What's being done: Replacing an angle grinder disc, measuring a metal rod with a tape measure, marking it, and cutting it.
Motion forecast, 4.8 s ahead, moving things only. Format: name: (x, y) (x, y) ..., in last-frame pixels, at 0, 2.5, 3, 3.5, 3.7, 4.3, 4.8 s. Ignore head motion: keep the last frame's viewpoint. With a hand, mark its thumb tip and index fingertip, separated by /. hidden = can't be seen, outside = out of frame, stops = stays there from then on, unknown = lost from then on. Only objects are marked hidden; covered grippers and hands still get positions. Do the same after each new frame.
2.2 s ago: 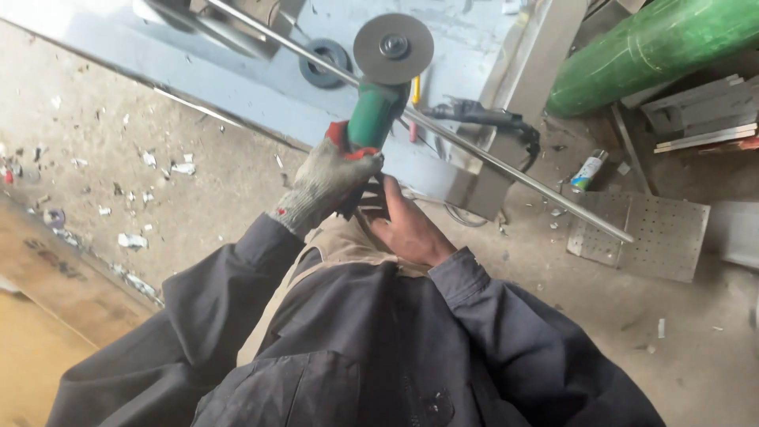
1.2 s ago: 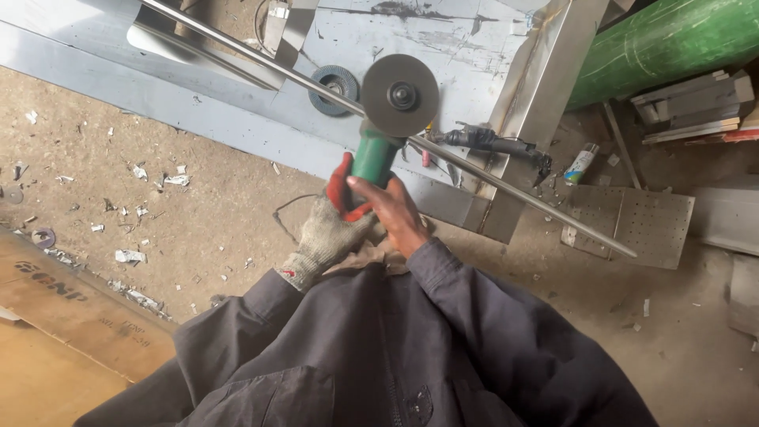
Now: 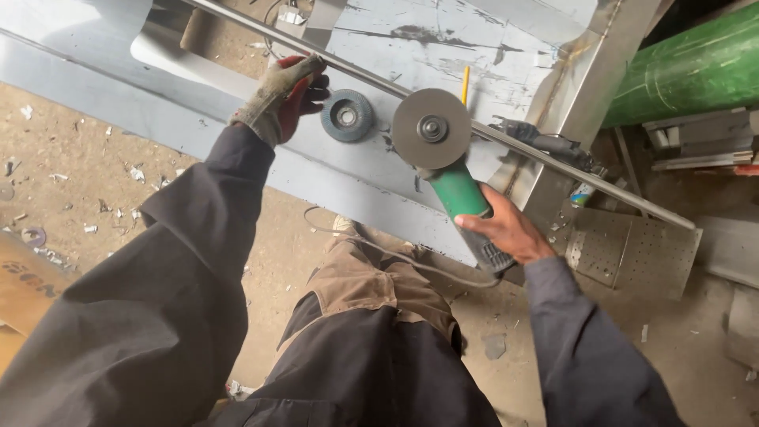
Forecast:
green angle grinder: (454, 184) (488, 213) stops
long metal rod: (415, 98) hidden hidden (535, 170) (531, 173) (548, 169) (548, 169)
yellow tape measure: hidden hidden hidden (437, 343) (444, 354) (640, 296) (663, 273)
right hand: (459, 219)/(457, 188) (401, 351)/(408, 347) (405, 262)/(410, 261) (440, 341)/(436, 331) (454, 355)/(447, 342) (680, 297)/(687, 281) (744, 234)/(741, 221)

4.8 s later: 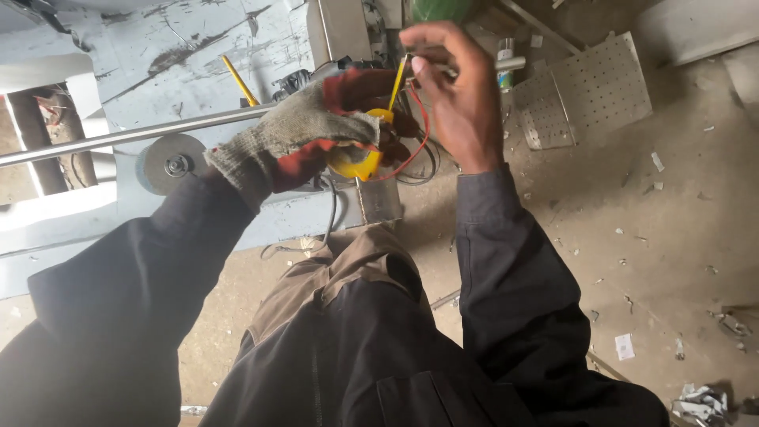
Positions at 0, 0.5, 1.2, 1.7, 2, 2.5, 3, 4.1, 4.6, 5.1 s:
yellow tape measure: (357, 154) (365, 155) (276, 132) (269, 120) (277, 113) (309, 109) (387, 130) (347, 59) (312, 29) (321, 49)
marker with blue cap: hidden hidden hidden hidden hidden hidden (445, 111) (434, 36) (446, 27) (448, 54)
left hand: (330, 149)/(395, 78) (363, 152)/(382, 99) (318, 124)/(325, 122) (316, 114)/(323, 111) (326, 104)/(327, 106) (361, 91)/(364, 105) (412, 132)/(439, 89) (408, 49)/(402, 54) (419, 20)/(408, 23) (417, 35)/(405, 61)
right hand: (417, 61)/(405, 49) (412, 68)/(421, 40) (400, 299)/(401, 308) (333, 297)/(346, 300) (300, 286)/(321, 285) (384, 268)/(373, 266) (437, 136)/(438, 127) (446, 45)/(453, 10) (443, 12)/(445, 22) (443, 51)/(438, 63)

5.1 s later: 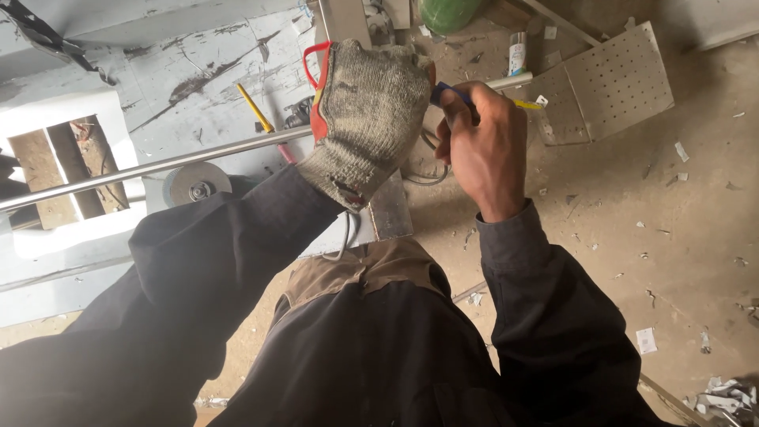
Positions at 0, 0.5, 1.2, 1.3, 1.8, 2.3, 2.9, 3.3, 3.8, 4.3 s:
yellow tape measure: (326, 95) (344, 108) (371, 181) (372, 176) (370, 161) (348, 167) (206, 179) (212, 179) (231, 159) (236, 154)
marker with blue cap: (448, 94) (485, 103) (588, 85) (612, 80) (644, 102) (480, 127) (489, 119) (517, 64) (402, 82) (392, 85)
left hand: (418, 76)/(406, 101) (425, 80)/(449, 25) (409, 144)/(417, 140) (411, 139)/(419, 132) (414, 125)/(417, 121) (388, 133)/(387, 138) (246, 146)/(243, 155) (248, 145)/(239, 151) (249, 148)/(235, 153) (247, 144)/(233, 152)
right hand: (442, 93)/(439, 102) (491, 99)/(480, 105) (531, 134)/(561, 106) (547, 131)/(592, 97) (674, 90)/(673, 80) (470, 96)/(476, 104) (486, 92)/(486, 95) (546, 52)/(503, 62) (366, 90)/(376, 89) (358, 98)/(367, 98)

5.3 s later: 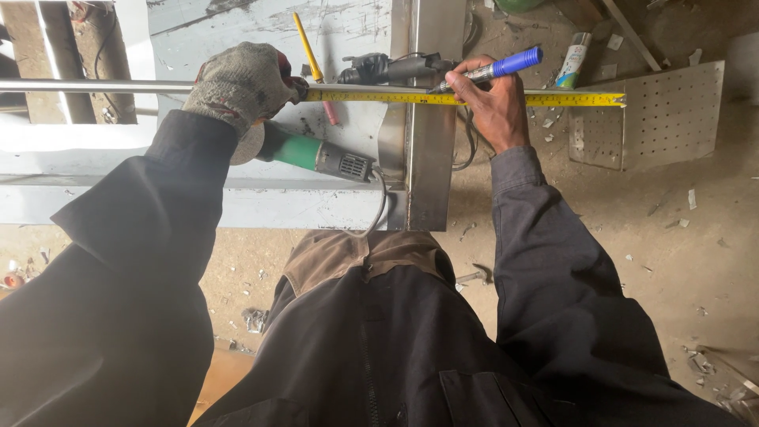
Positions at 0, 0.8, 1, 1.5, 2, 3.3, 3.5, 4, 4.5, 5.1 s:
yellow tape measure: (282, 95) (297, 124) (274, 125) (248, 7) (264, 1) stops
marker with blue cap: (490, 71) (397, 77) (436, 61) (428, 43) (391, 24) (407, 3) outside (380, 0) (386, 3) (386, 25)
left hand: (301, 89)/(284, 93) (359, 103)/(365, 104) (341, 98)/(344, 81) (311, 13)/outside outside outside outside outside (300, 38)/outside (257, 85)/(247, 37)
right hand: (449, 76)/(454, 78) (382, 35)/(386, 23) outside (378, 15)/outside (337, 11)/(348, 8) outside outside outside (369, 3)/outside (300, 163)/(296, 134)

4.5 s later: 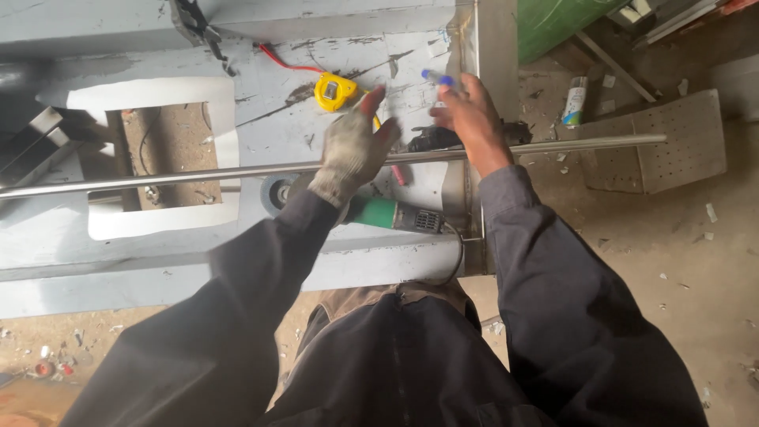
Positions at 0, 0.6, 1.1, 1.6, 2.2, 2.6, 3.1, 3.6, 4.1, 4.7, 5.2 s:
green angle grinder: (375, 212) (365, 213) (499, 192) (645, 220) (675, 209) (709, 261) (659, 275) (631, 260) (625, 257) stops
long metal rod: (320, 166) (320, 166) (320, 166) (320, 166) (320, 166) (445, 161) (473, 185) (484, 191) (482, 190) (476, 189) (466, 192)
marker with blue cap: (441, 81) (442, 98) (442, 98) (442, 98) (442, 98) (442, 98) (442, 98) (442, 98) hidden hidden hidden
left hand: (393, 121)/(380, 86) (353, 163)/(345, 124) (426, 258)/(419, 228) (565, 322)/(543, 253) (601, 305)/(587, 245) (414, 163)/(385, 155) (442, 180)/(445, 164) (459, 180)/(463, 164) (456, 181)/(459, 168) (453, 182)/(456, 167) (449, 181)/(453, 172)
right hand: (450, 88)/(451, 75) (371, 223)/(366, 197) (474, 213)/(499, 203) (633, 224)/(639, 205) (664, 206)/(663, 195) (691, 263)/(709, 233) (639, 279)/(650, 236) (615, 263)/(636, 216) (608, 262)/(629, 215) (605, 260)/(629, 216) (604, 259)/(652, 215)

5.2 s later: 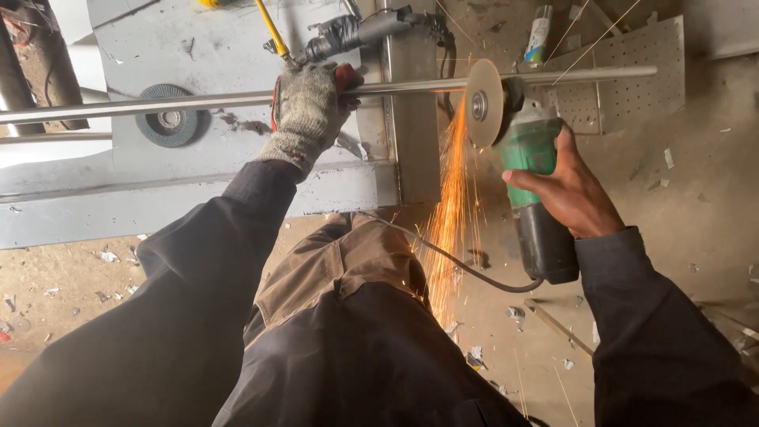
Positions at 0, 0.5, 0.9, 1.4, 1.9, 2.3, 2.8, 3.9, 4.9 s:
green angle grinder: (529, 163) (529, 167) (527, 162) (525, 162) (533, 163) (522, 167) (524, 165) (521, 160) (517, 177)
right hand: (507, 170)/(568, 121) (510, 173)/(539, 114) (507, 167)/(546, 112) (502, 171)/(564, 123) (511, 169)/(559, 114) (502, 177)/(534, 121) (501, 172)/(559, 123) (498, 171)/(563, 126) (498, 185)/(548, 133)

